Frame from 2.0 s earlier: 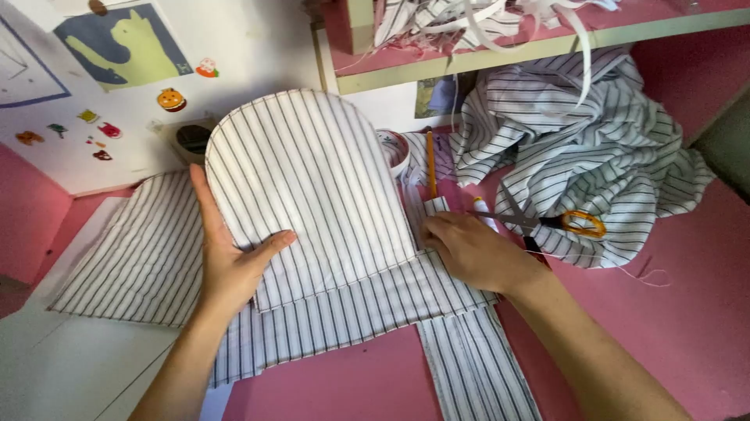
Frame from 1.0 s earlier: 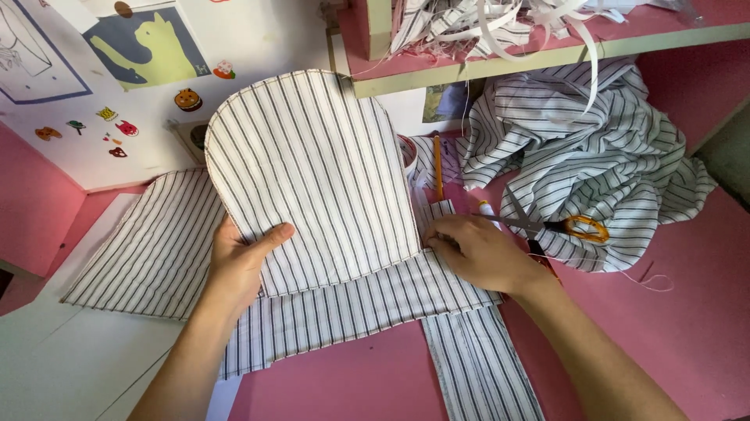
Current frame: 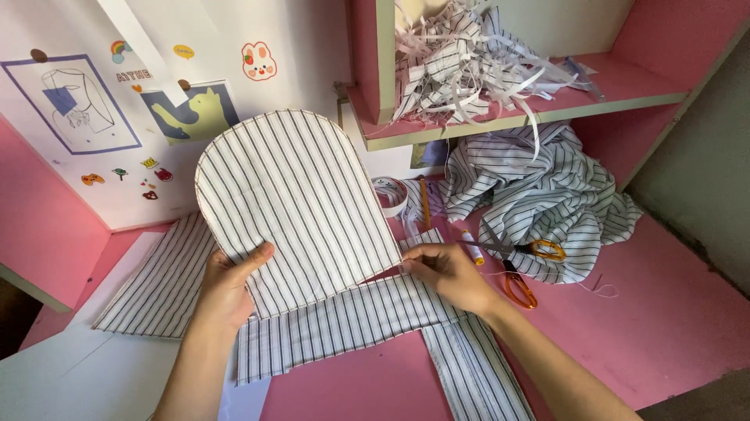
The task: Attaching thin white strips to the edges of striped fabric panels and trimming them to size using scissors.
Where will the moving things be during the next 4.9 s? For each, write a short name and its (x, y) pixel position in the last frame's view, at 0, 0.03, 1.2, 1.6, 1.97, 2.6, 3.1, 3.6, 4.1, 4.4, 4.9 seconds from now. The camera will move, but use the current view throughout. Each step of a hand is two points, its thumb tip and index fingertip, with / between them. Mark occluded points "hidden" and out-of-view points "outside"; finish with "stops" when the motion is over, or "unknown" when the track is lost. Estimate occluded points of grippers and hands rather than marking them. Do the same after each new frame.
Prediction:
rounded striped fabric panel: (298, 212) (298, 211) (304, 224) (302, 229) (304, 232) (301, 249) stops
orange-handled scissors: (509, 254) (509, 254) (509, 254) (509, 254) (503, 253) (524, 231) (553, 220) (507, 256) (424, 290) (419, 288) (416, 289)
left hand: (271, 253)/(260, 237) (272, 252)/(261, 237) (285, 249)/(271, 243) (285, 251)/(271, 244) (296, 247)/(278, 246) (387, 278)/(394, 276) (397, 264)/(399, 264) (393, 258)/(397, 252) (382, 259)/(367, 231) stops
right hand: (410, 271)/(399, 270) (410, 271)/(399, 269) (405, 278)/(399, 271) (415, 267)/(406, 253) (517, 283)/(509, 243) (535, 251)/(530, 218) (562, 245)/(541, 204) (504, 283)/(496, 242) (438, 320)/(423, 285) (435, 318)/(421, 285) (430, 315)/(419, 283)

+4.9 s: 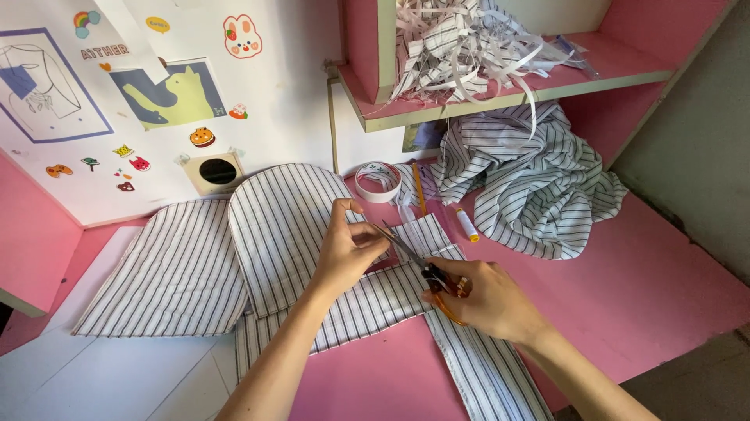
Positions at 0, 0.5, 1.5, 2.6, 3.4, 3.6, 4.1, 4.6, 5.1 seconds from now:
rounded striped fabric panel: (291, 235) (291, 235) (294, 192) (42, 241) (271, 276) (276, 282) (264, 280) (267, 283) (274, 287)
orange-handled scissors: (429, 271) (494, 228) (525, 242) stops
left hand: (387, 244)/(362, 214) (383, 233)/(363, 214) (253, 172)/(251, 172) (148, 175)/(142, 173) (347, 214)/(361, 207) (399, 263)/(387, 249) (370, 246)/(370, 252) (397, 264)/(397, 250) (244, 238)/(201, 213)
right hand: (438, 298)/(423, 266) (494, 257)/(491, 222) (386, 264)/(385, 257) (412, 228)/(409, 216) (439, 232)/(430, 221) (456, 259)/(443, 234) (541, 191)/(536, 192) (510, 214)/(493, 188) (385, 272)/(386, 265)

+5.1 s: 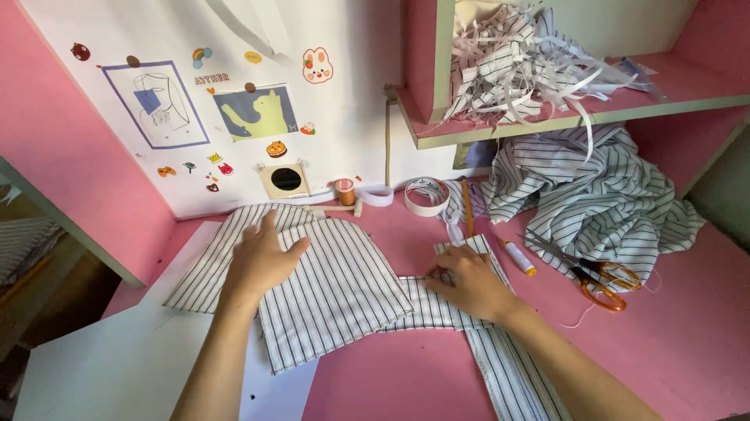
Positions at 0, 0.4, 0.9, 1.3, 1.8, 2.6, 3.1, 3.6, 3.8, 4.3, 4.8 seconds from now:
rounded striped fabric panel: (326, 287) (324, 272) (334, 235) (333, 238) (331, 237) (335, 233) (334, 231) (326, 228) (329, 231) (332, 237) (333, 240)
left hand: (305, 240)/(271, 217) (293, 226)/(285, 244) (272, 207)/(267, 198) (275, 212)/(271, 204) (277, 213)/(274, 211) (280, 213)/(277, 213) (276, 215)/(275, 213) (270, 213)/(269, 210) (271, 212)/(269, 207) (272, 210)/(270, 210) (274, 215)/(272, 216)
right hand: (428, 284)/(429, 278) (429, 281)/(427, 282) (439, 250)/(423, 257) (435, 269)/(427, 263) (432, 263)/(426, 257) (433, 261)/(431, 251) (433, 253)/(431, 248) (438, 252)/(432, 252) (434, 254)/(430, 243) (437, 256)/(432, 255) (439, 257)/(437, 259)

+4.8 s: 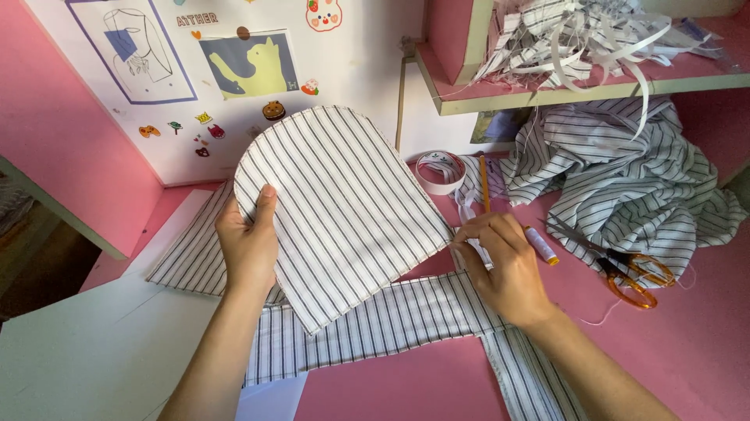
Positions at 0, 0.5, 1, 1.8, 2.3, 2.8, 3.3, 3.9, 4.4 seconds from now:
rounded striped fabric panel: (337, 215) (334, 206) (332, 214) (269, 190) (296, 208) (302, 206) stops
thin white backing strip: hidden hidden (439, 249) (443, 234) (524, 217) (514, 233) (477, 205) hidden hidden
left hand: (270, 184)/(268, 185) (264, 192)/(264, 189) (267, 208)/(270, 202) (212, 209)/(211, 202) (239, 204)/(198, 199) (466, 295)/(465, 242) (466, 202)/(472, 178) (486, 249)/(491, 183) (468, 235)/(476, 236)
right hand: (459, 242)/(457, 244) (448, 244)/(447, 251) (455, 252)/(444, 248) (499, 230)/(496, 227) (559, 195)/(560, 194) (557, 196)/(548, 190) (491, 231)/(471, 203) (474, 243)/(441, 246) (483, 229)/(454, 234)

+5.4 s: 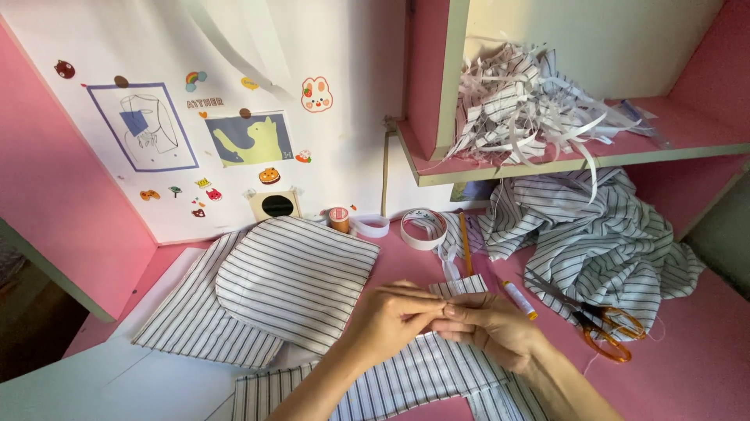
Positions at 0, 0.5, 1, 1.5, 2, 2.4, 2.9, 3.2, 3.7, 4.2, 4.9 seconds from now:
orange-handled scissors: (580, 311) (580, 311) (580, 311) (582, 309) (605, 295) outside (535, 238) (418, 253) (383, 210) (338, 141) (284, 236)
shorter white tape strip: (225, 49) (225, 49) (225, 49) (225, 49) (225, 49) (225, 49) (225, 49) (225, 49) (255, 67) (246, 79) (256, 57)
left hand: (438, 310)/(448, 305) (407, 261)/(396, 258) (367, 225)/(368, 214) (389, 254)/(392, 248) (374, 239)/(386, 233) (377, 237)/(383, 230) (292, 164)/(298, 155) (258, 103)/(254, 73) (245, 118)/(247, 127) (203, 126)/(213, 135) (227, 163)/(231, 140)
right hand: (449, 314)/(436, 306) (631, 64)/(629, 125) (642, 178)/(636, 184) (609, 320)/(600, 310) (601, 312)/(597, 297) outside/(709, 230) (519, 285)/(505, 237) (411, 287)/(401, 240) (376, 241)/(374, 205) (317, 161)/(325, 130) (267, 267)/(266, 229)

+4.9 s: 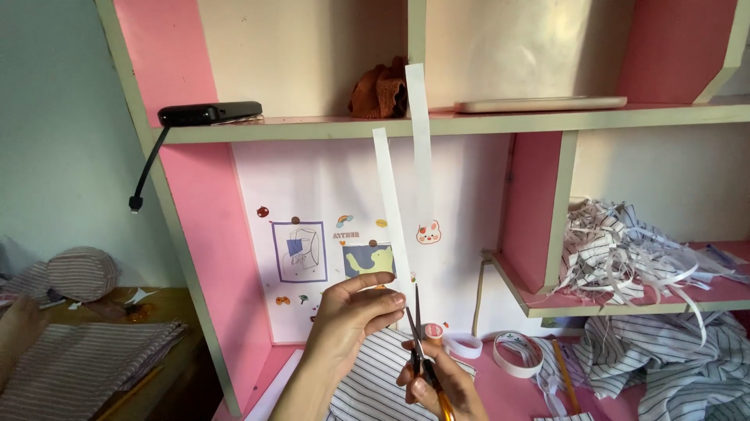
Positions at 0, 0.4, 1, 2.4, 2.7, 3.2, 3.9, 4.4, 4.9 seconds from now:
orange-handled scissors: (422, 357) (422, 349) (420, 349) (423, 356) (472, 371) (421, 339) (414, 318) (414, 312) (429, 315)
left hand: (400, 299)/(395, 279) (401, 300)/(399, 280) (403, 305)/(391, 295) (400, 305)/(391, 301) (397, 309)/(385, 304) (399, 314)/(388, 309) (399, 311)/(389, 309) (400, 310)/(387, 311) (398, 313)/(391, 295)
right hand: (413, 385)/(404, 349) (412, 376)/(406, 342) (403, 375)/(406, 335) (412, 379)/(401, 360) (444, 395)/(446, 364) (401, 360)/(407, 362) (386, 330)/(393, 339) (386, 332)/(419, 352) (407, 326)/(411, 340)

